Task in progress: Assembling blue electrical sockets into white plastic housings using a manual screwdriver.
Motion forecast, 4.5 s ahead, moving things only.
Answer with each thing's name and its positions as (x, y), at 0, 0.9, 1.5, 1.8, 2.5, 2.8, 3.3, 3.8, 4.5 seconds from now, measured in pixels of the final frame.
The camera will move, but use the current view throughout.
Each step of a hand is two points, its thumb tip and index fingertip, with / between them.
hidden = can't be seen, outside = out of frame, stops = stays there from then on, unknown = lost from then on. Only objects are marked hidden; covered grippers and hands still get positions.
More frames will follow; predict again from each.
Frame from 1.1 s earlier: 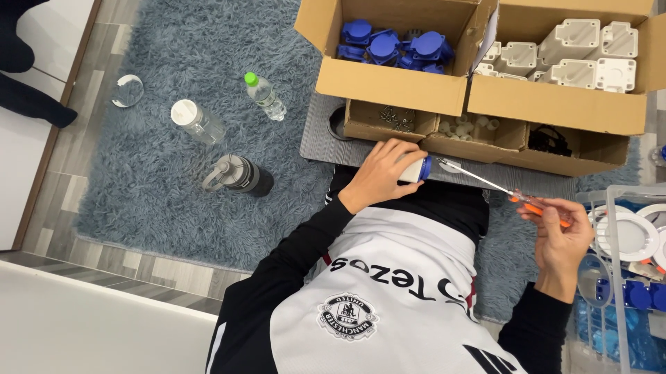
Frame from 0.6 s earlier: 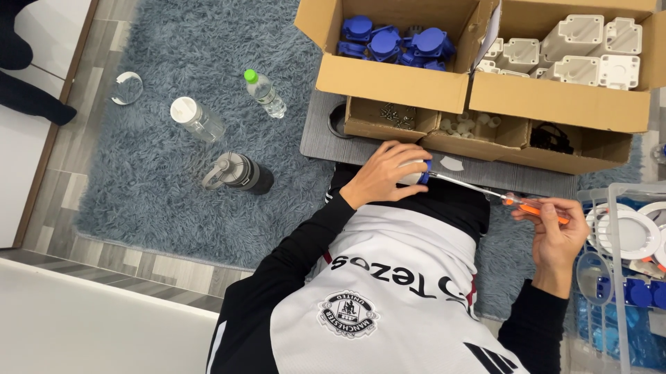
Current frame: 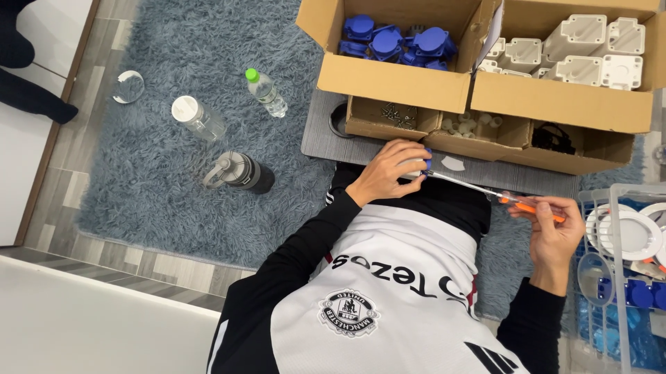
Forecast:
orange-handled screwdriver: (499, 195) (497, 196) (495, 193) (492, 197) (508, 206) (502, 202) (499, 200) (497, 193) (493, 196)
left hand: (422, 175)/(426, 166) (421, 177)/(429, 168) (419, 177)/(429, 169) (419, 177)/(428, 169) (427, 184)/(437, 176) (426, 184)/(438, 176) (423, 180)/(435, 172) stops
right hand: (541, 203)/(543, 201) (534, 205)/(539, 200) (527, 194)/(518, 193) (519, 206)/(518, 197) (535, 217)/(538, 208) (527, 211)/(531, 201) (526, 209)/(529, 200) (525, 206)/(526, 195) (529, 195)/(521, 188)

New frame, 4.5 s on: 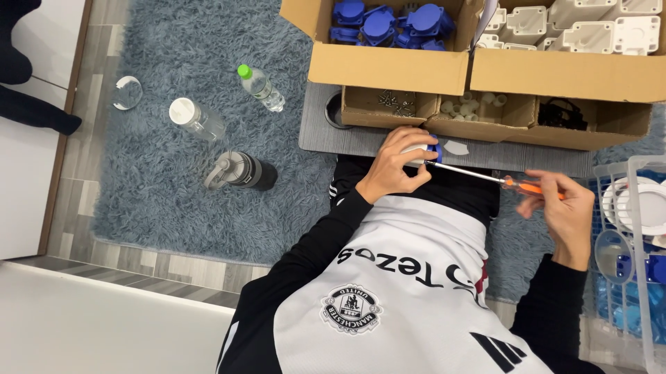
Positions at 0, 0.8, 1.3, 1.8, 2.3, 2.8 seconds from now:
right hand: (539, 178)/(530, 171) (531, 186)/(539, 170) (528, 189)/(535, 171) (531, 185)/(532, 173) stops

